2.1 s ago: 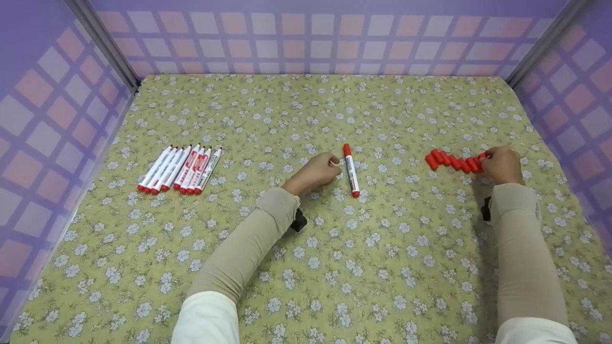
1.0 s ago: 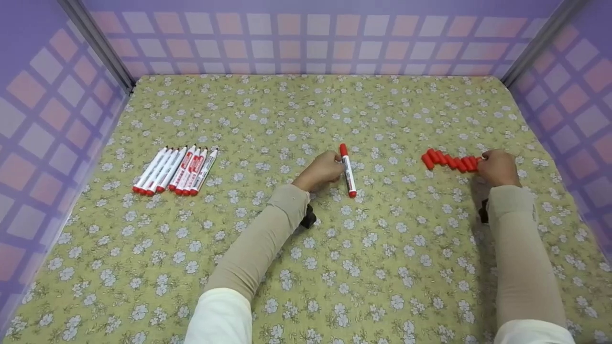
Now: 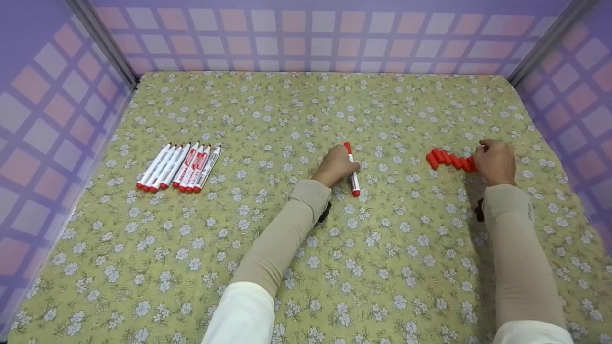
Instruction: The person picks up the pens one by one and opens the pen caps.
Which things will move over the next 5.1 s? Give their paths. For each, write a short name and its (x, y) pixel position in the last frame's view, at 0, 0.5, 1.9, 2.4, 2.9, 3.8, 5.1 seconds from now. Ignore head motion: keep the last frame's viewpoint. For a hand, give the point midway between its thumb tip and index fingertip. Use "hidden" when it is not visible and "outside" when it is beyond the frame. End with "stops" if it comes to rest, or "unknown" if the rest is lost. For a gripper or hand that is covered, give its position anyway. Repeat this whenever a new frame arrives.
white marker pen: (354, 175) (350, 175) (340, 154) (337, 154) (335, 155) (336, 159) (338, 160)
red pen cap: (348, 148) (348, 148) (360, 148) (358, 153) (357, 155) (352, 161) (351, 160)
left hand: (350, 162) (347, 161) (349, 148) (347, 152) (345, 155) stops
right hand: (475, 141) (462, 138) (406, 137) (377, 142) (354, 152) (346, 160) (346, 158)

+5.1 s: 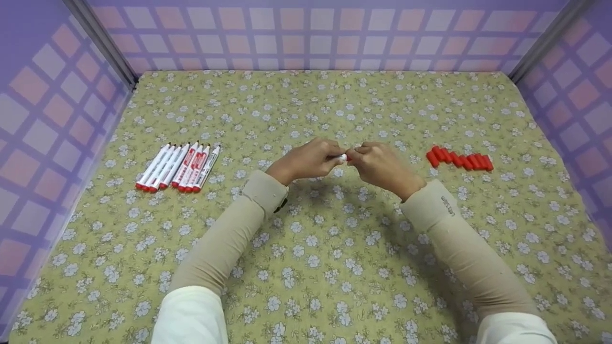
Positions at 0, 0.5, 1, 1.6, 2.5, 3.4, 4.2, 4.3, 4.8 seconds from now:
white marker pen: (338, 159) (339, 159) (322, 154) (299, 143) (258, 143) (228, 151) (221, 156) stops
left hand: (343, 158) (342, 158) (323, 154) (300, 141) (260, 141) (227, 148) (217, 157) (217, 157) (220, 152)

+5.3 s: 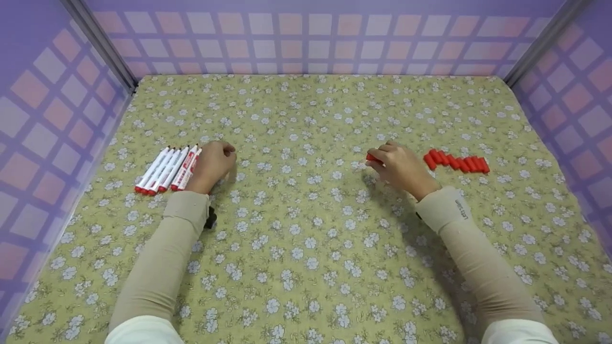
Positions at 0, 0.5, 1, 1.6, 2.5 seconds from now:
red pen cap: (372, 158) (407, 146) (444, 142) (478, 146) hidden
left hand: (233, 148) (269, 157) (302, 168) (322, 181) unknown
right hand: (363, 157) (398, 144) (439, 138) (471, 142) unknown

